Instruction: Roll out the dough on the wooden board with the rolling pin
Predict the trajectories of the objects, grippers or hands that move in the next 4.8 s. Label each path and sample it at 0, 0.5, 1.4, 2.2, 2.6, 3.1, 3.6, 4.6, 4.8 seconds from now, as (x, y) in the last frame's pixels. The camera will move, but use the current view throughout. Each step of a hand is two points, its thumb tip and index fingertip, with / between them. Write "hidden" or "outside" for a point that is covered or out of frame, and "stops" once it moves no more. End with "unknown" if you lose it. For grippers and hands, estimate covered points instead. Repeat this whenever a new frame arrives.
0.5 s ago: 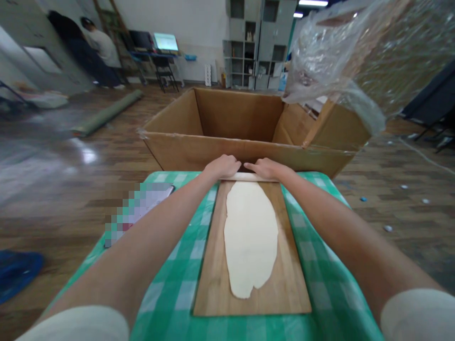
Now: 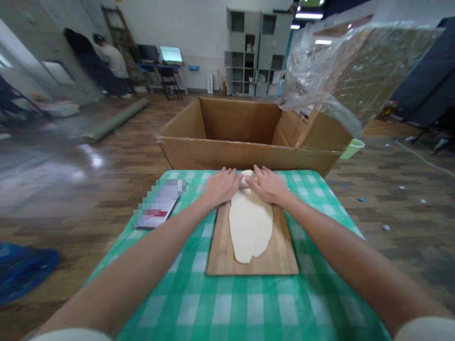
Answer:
wooden rolling pin: (245, 183) (245, 211) (274, 183) (248, 203) (246, 183) (248, 187) (248, 176) (248, 191) (247, 188)
flat sheet of pale dough: (250, 218) (250, 218) (250, 214) (250, 228) stops
left hand: (241, 177)/(236, 174) (238, 239)/(236, 214) (239, 266)/(246, 258) (237, 194)/(236, 181) (240, 164)/(238, 163) (244, 178)/(241, 173) (242, 166)/(238, 169) (241, 188)/(236, 177) (240, 181)/(239, 176)
right hand: (245, 180)/(255, 170) (261, 220)/(264, 212) (275, 199)/(278, 209) (259, 197)/(268, 194) (254, 166)/(260, 170) (256, 181)/(260, 176) (255, 171)/(256, 173) (253, 194)/(261, 178) (254, 187)/(258, 180)

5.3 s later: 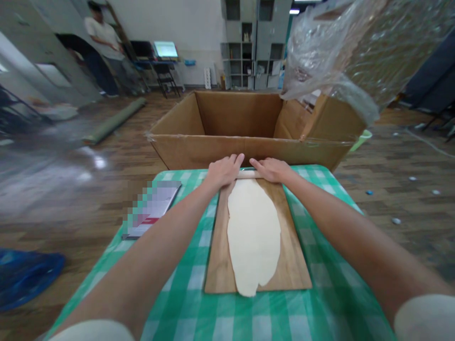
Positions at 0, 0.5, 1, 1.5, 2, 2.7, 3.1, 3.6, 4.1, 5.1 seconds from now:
wooden rolling pin: (248, 174) (248, 171) (248, 171) (247, 176) (248, 196) (252, 195) (257, 208) (252, 202) (249, 182) (248, 196)
left hand: (240, 162)/(242, 160) (235, 152)/(233, 159) (235, 151)/(230, 162) (238, 163)/(233, 166) (240, 212)/(233, 189) (247, 200)/(236, 181) (248, 239)/(238, 204) (251, 226)/(237, 193) (243, 176)/(230, 165) (240, 197)/(233, 181)
right hand: (251, 162)/(258, 170) (258, 153)/(264, 162) (258, 153)/(266, 163) (258, 162)/(265, 168) (258, 217)/(266, 188) (260, 201)/(264, 182) (263, 248)/(269, 204) (264, 217)/(266, 190) (252, 174)/(255, 168) (254, 194)/(256, 183)

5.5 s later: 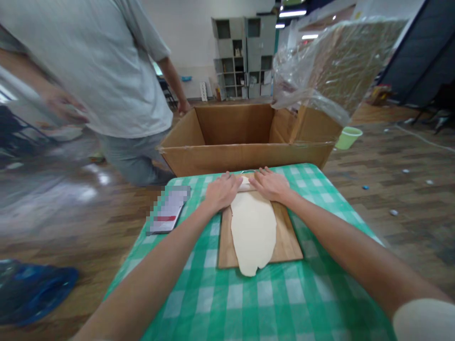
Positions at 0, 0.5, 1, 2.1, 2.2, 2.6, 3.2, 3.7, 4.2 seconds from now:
wooden rolling pin: (246, 187) (250, 208) (252, 191) (248, 194) (253, 202) (258, 219) (253, 202) (249, 208) (252, 210)
left hand: (240, 181)/(236, 178) (243, 230)/(237, 207) (248, 185)/(242, 176) (243, 187)/(239, 184) (246, 199)/(238, 189) (253, 253)/(241, 217) (244, 203)/(239, 191) (246, 183)/(238, 184) (245, 182)/(242, 181)
right hand: (252, 186)/(254, 177) (262, 236)/(264, 203) unknown

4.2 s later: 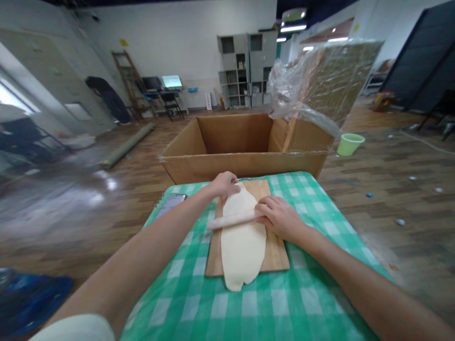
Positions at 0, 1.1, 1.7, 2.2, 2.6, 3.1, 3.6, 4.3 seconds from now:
wooden rolling pin: (243, 218) (249, 201) (250, 208) (252, 221) (249, 201) (255, 234) (255, 222) (248, 258)
flat sheet of pale dough: (243, 235) (241, 215) (239, 225) stops
left hand: (239, 190)/(236, 189) (242, 169)/(242, 169) (244, 202)/(240, 191) (246, 233)/(239, 209) (244, 194)/(241, 184) (248, 259)/(239, 224) (248, 232)/(241, 209) (226, 302)/(233, 259)
right hand: (257, 218)/(257, 214) (258, 210)/(262, 210) (257, 207)/(259, 191) (260, 234)/(261, 207) unknown

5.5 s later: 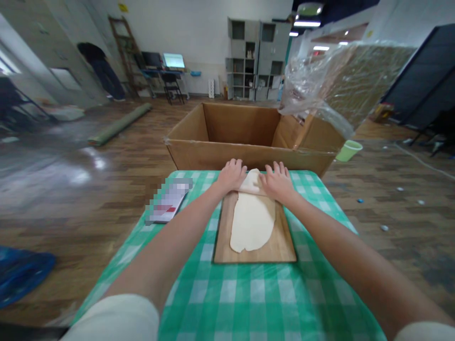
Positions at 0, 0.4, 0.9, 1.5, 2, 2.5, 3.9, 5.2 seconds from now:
wooden rolling pin: (250, 189) (250, 189) (258, 216) (251, 190) (251, 199) (253, 237) (254, 263) hidden
right hand: (261, 174)/(267, 167) (260, 179)/(266, 174) (246, 230)/(254, 202) (254, 181)/(266, 170) (256, 195)/(268, 182) (264, 248)/(266, 224) (275, 258)/(271, 253) (255, 194)/(250, 186)

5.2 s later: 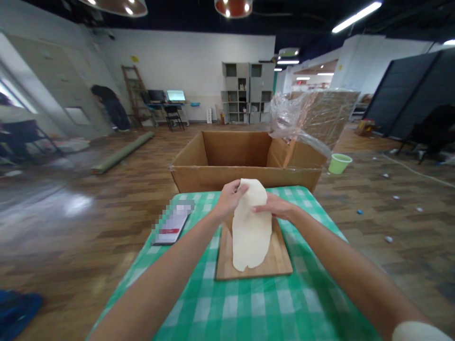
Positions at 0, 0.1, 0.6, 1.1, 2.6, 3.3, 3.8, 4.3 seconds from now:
flat sheet of pale dough: (252, 225) (246, 217) (251, 222) (250, 226) (246, 231) (248, 229) (250, 231) (251, 233)
left hand: (251, 186)/(250, 187) (248, 179)/(248, 182) (241, 237)/(252, 239) (254, 267)/(255, 246) (240, 235)/(235, 218) (231, 223)/(235, 215) (236, 227)/(237, 215) unknown
right hand: (251, 211)/(248, 204) (251, 214)/(248, 206) (264, 210)/(252, 208) (270, 220)/(259, 218) (249, 251)/(246, 220) (251, 273)/(239, 265) (253, 259)/(251, 250) (251, 205)/(256, 205)

